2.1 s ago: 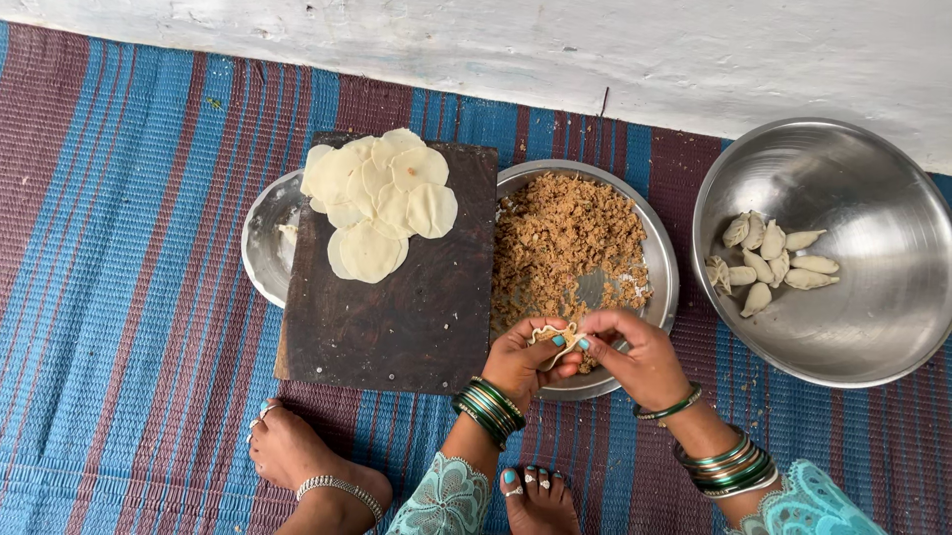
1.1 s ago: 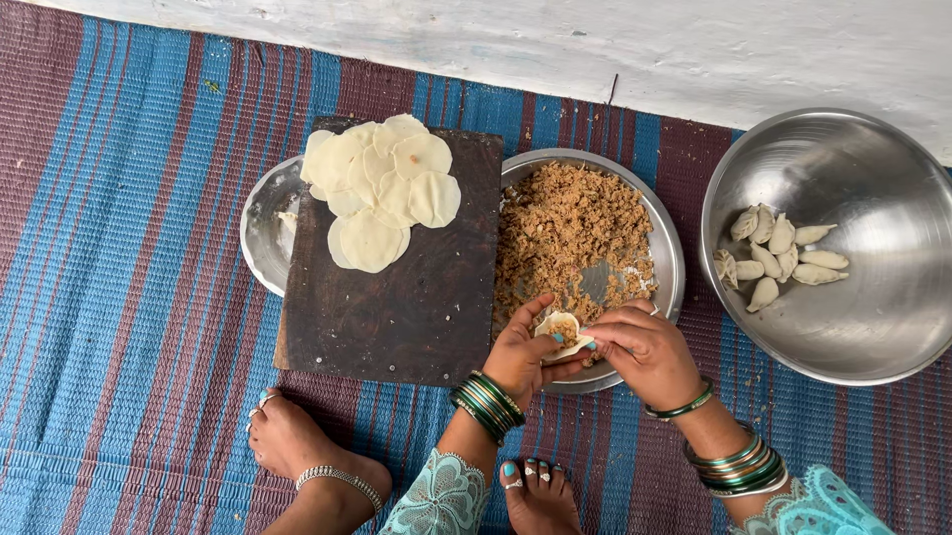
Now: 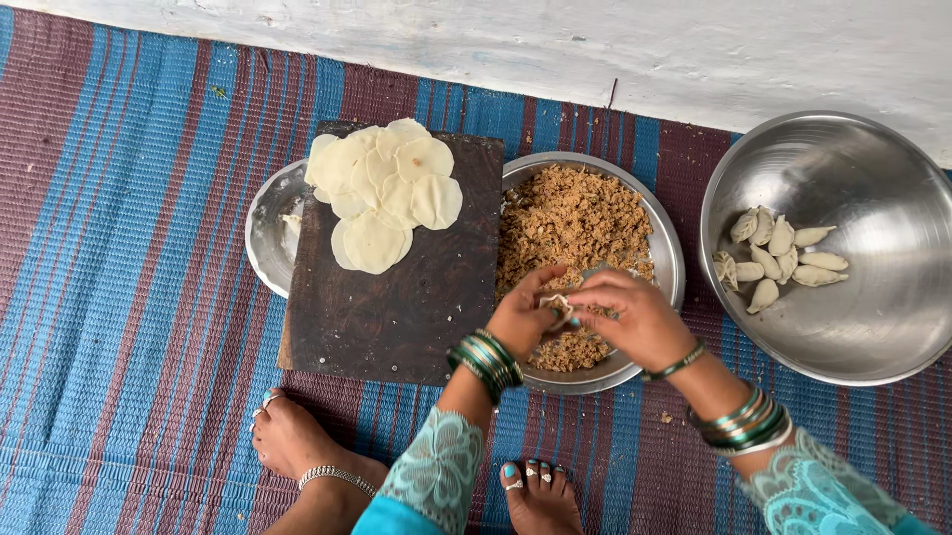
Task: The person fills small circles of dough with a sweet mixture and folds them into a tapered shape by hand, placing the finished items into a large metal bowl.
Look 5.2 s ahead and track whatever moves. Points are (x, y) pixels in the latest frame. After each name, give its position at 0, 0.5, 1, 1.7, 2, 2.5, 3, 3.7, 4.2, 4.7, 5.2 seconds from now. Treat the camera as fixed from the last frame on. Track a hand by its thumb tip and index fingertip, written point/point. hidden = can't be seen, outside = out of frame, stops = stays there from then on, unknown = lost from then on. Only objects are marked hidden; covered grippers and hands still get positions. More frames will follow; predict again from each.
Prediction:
dough circle folded into a dumpling: (558, 311) (546, 292) (545, 302) (555, 308) (555, 305) (558, 306) (552, 312) (709, 230) (772, 206) (729, 230) (729, 230)
left hand: (560, 311)/(562, 270) (534, 286)/(544, 252) (534, 295)/(551, 264) (563, 330)/(567, 285) (567, 326)/(566, 301) (573, 318)/(570, 291) (557, 320)/(558, 290) (503, 278)/(498, 272) (394, 210)/(382, 192) (431, 180)/(417, 172) (436, 179)/(432, 171)
right hand: (573, 317)/(567, 302) (571, 299)/(557, 289) (571, 310)/(556, 298) (566, 307)/(564, 301) (563, 310)/(565, 295) (565, 303)/(564, 294) (561, 314)/(558, 300) (741, 218)/(720, 216) (856, 231)/(813, 234) (624, 228)/(615, 232) (573, 242)/(561, 245)

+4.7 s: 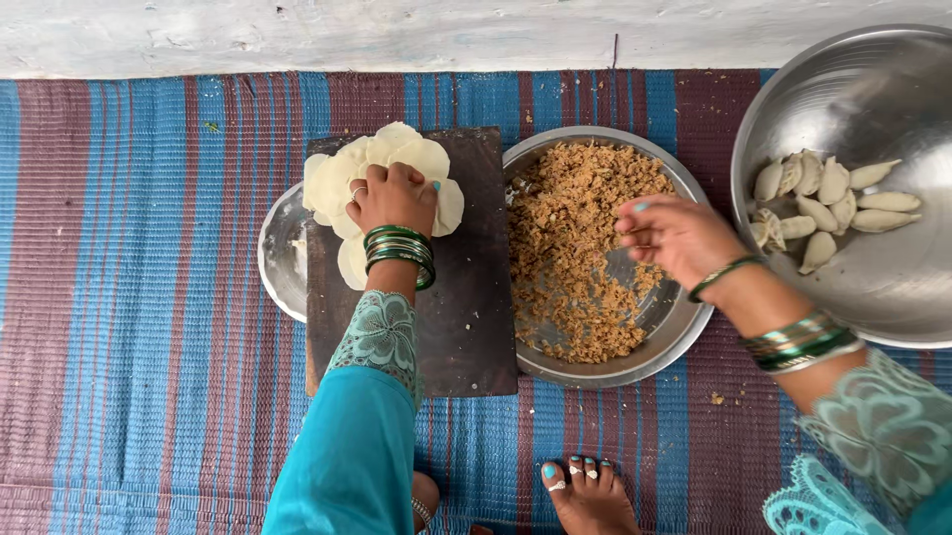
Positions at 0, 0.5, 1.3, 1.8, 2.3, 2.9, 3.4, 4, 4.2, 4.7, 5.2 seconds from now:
dough circle folded into a dumpling: (445, 205) (445, 205) (450, 210) (570, 276) (551, 331) (551, 322) (557, 330) (559, 324) (565, 324) (567, 334) (566, 340)
left hand: (432, 190)/(416, 184) (436, 187)/(431, 180) (440, 200)/(442, 189) (544, 310)/(545, 299) (530, 313)/(542, 291) (525, 307)/(539, 289) (533, 309)/(553, 293) (556, 329)/(556, 298) (558, 330)/(562, 299) (559, 321)/(568, 308) (567, 336)/(564, 307)
right hand: (639, 206)/(630, 212) (588, 227)/(577, 232) (585, 254)/(570, 261) (578, 288)/(567, 283) (588, 286)/(566, 254) (600, 333)/(585, 321) (571, 337)/(553, 313) (632, 280)/(622, 268) (632, 286)/(632, 285) (600, 331)/(594, 321) (592, 336)/(581, 324)

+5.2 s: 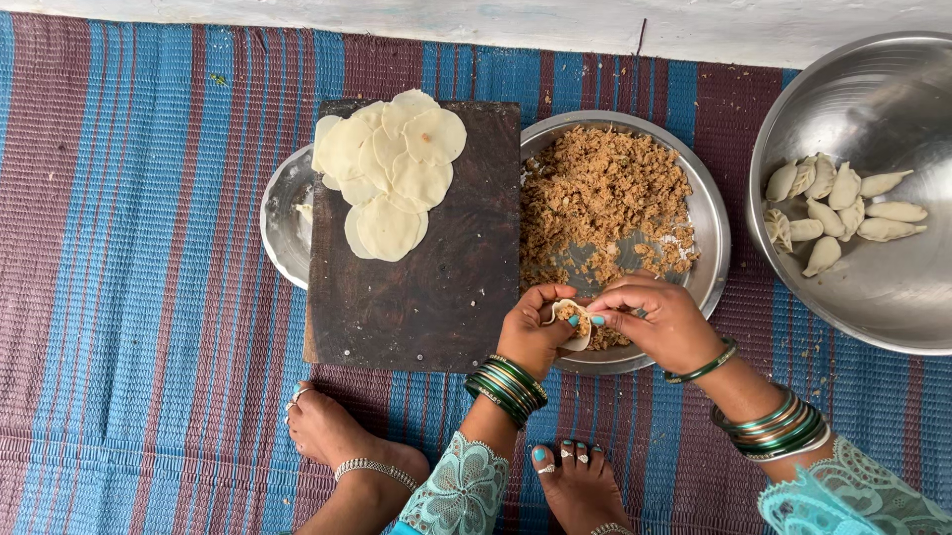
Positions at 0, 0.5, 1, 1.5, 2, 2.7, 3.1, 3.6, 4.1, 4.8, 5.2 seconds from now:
dough circle folded into a dumpling: (570, 324) (572, 323) (575, 330) (576, 330) (574, 322) (575, 322) (576, 327) (574, 327) (570, 331) (673, 229) (826, 182)
left hand: (573, 319)/(571, 290) (562, 308)/(566, 287) (571, 324)/(578, 293) (582, 334)/(577, 287) (562, 316)/(572, 285) (552, 289)/(574, 286) (551, 285)/(575, 284) (550, 277)/(574, 282) (534, 274)/(571, 289) (592, 278)/(582, 262) (485, 237)/(483, 212)
right hand: (599, 320)/(589, 308) (607, 322)/(595, 307) (602, 333)/(591, 320) (602, 338)/(594, 318) (598, 333)/(591, 320) (594, 334)/(587, 322) (595, 334)/(587, 326) (589, 337)/(584, 320) (584, 340)/(580, 329) (683, 254)/(685, 224) (815, 204)/(844, 179)

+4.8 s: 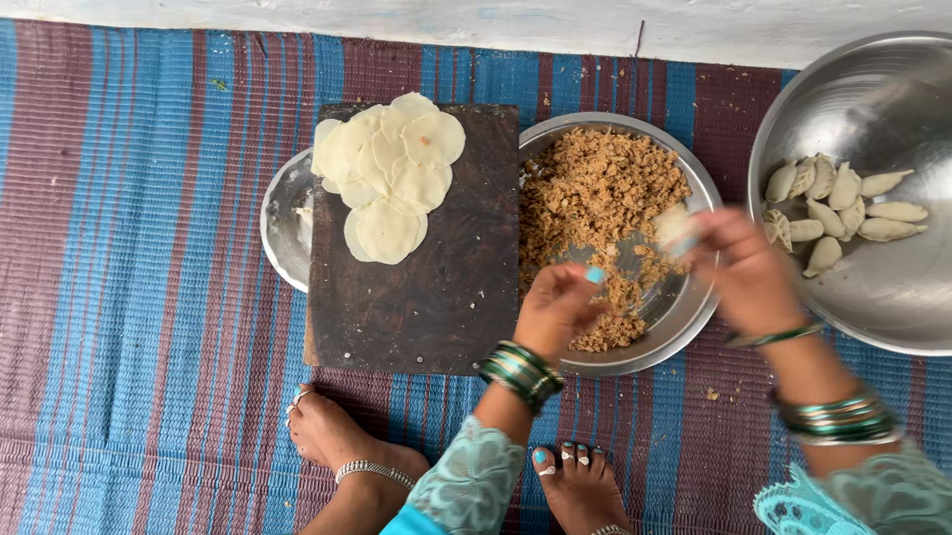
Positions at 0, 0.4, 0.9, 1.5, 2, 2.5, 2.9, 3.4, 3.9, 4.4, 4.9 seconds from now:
dough circle folded into a dumpling: (674, 230) (828, 181) stops
dough circle folded into a dumpling: (434, 140) (434, 140) (434, 140) (440, 133) (480, 144) (552, 289) (572, 320) stops
left hand: (593, 281)/(584, 265) (486, 240)/(484, 216) (423, 135)/(401, 122) (422, 134)/(413, 126) (468, 168)/(458, 158) (528, 272)/(538, 264) (556, 283)/(582, 284) (563, 306)/(575, 289) (564, 304)/(569, 283) (573, 314)/(576, 297) (566, 312)/(564, 285)
right hand: (685, 255)/(686, 225) (817, 203)/(846, 178) (652, 262)/(644, 250) (584, 223)/(573, 195) (588, 280)/(583, 268) (609, 283)/(598, 268) (585, 317)/(574, 302) (646, 272)/(634, 256) (603, 313)/(595, 296) (605, 309)/(595, 292) (601, 312)/(582, 297)

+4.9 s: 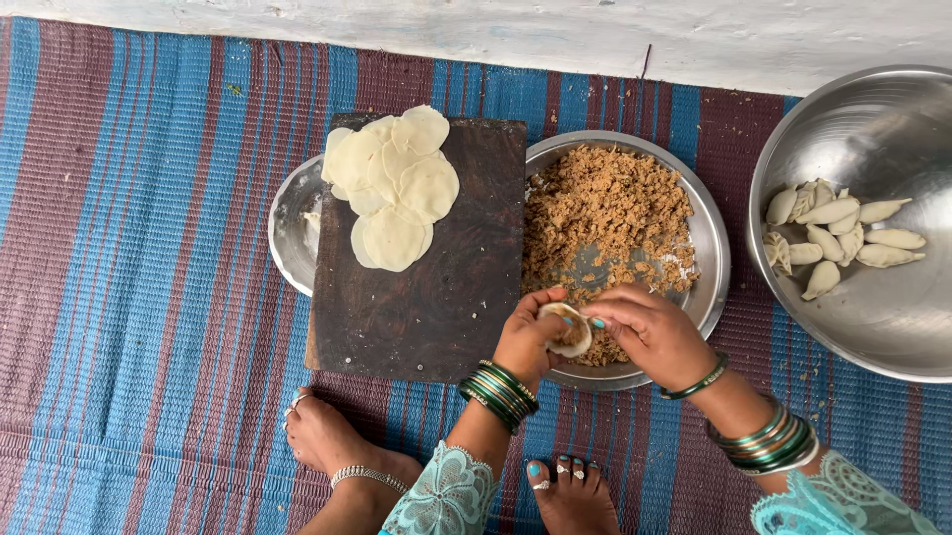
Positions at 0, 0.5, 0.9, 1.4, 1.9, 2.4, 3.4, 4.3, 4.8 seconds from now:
dough circle folded into a dumpling: (567, 330) (571, 333) (571, 326) (576, 338) (580, 319) (572, 329) (582, 324) (578, 327) (680, 251)
left hand: (566, 324)/(565, 297) (573, 335)/(568, 293) (565, 327)/(576, 293) (579, 341)/(589, 297) (571, 305)/(584, 283) (554, 277)/(582, 282) (563, 266)/(597, 282) (551, 273)/(567, 283) (535, 277)/(538, 263)
right hand: (601, 326)/(583, 310) (598, 338)/(589, 312) (607, 339)/(588, 313) (603, 344)/(589, 334) (615, 327)/(597, 316) (595, 334)/(592, 323) (603, 343)/(602, 332) (596, 339)/(585, 324) (710, 258)/(706, 242)

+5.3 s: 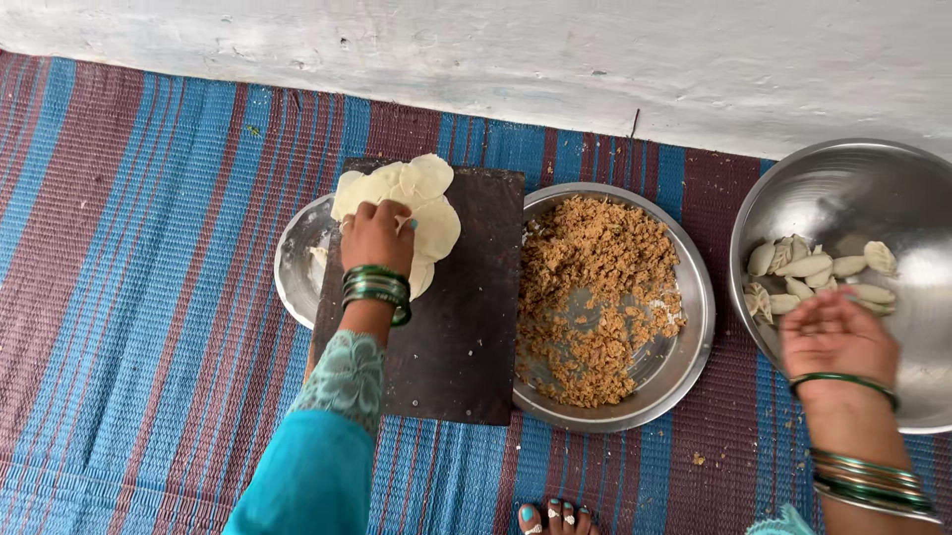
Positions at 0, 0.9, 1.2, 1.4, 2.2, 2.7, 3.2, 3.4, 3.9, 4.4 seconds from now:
thin dough circle: (436, 227) (436, 227) (436, 227) (441, 225) (560, 344) (577, 376) (568, 360) (569, 358) (573, 363) (567, 367)
left hand: (408, 224)/(401, 212) (425, 220)/(413, 212) (424, 221)/(408, 214) (427, 231)/(419, 223) (544, 331)/(555, 319) (560, 341)/(580, 336) (565, 348)/(571, 332) (567, 351)/(568, 330) (573, 356)/(578, 335) (577, 363)/(573, 329)
right hand: (852, 293)/(847, 286) (761, 286)/(752, 276) (626, 296)/(621, 267) (607, 317)/(602, 309) (634, 320)/(620, 299) (587, 369)/(580, 350) (645, 319)/(639, 309) (628, 339)/(631, 335) (605, 365)/(602, 356) (600, 365)/(594, 352)

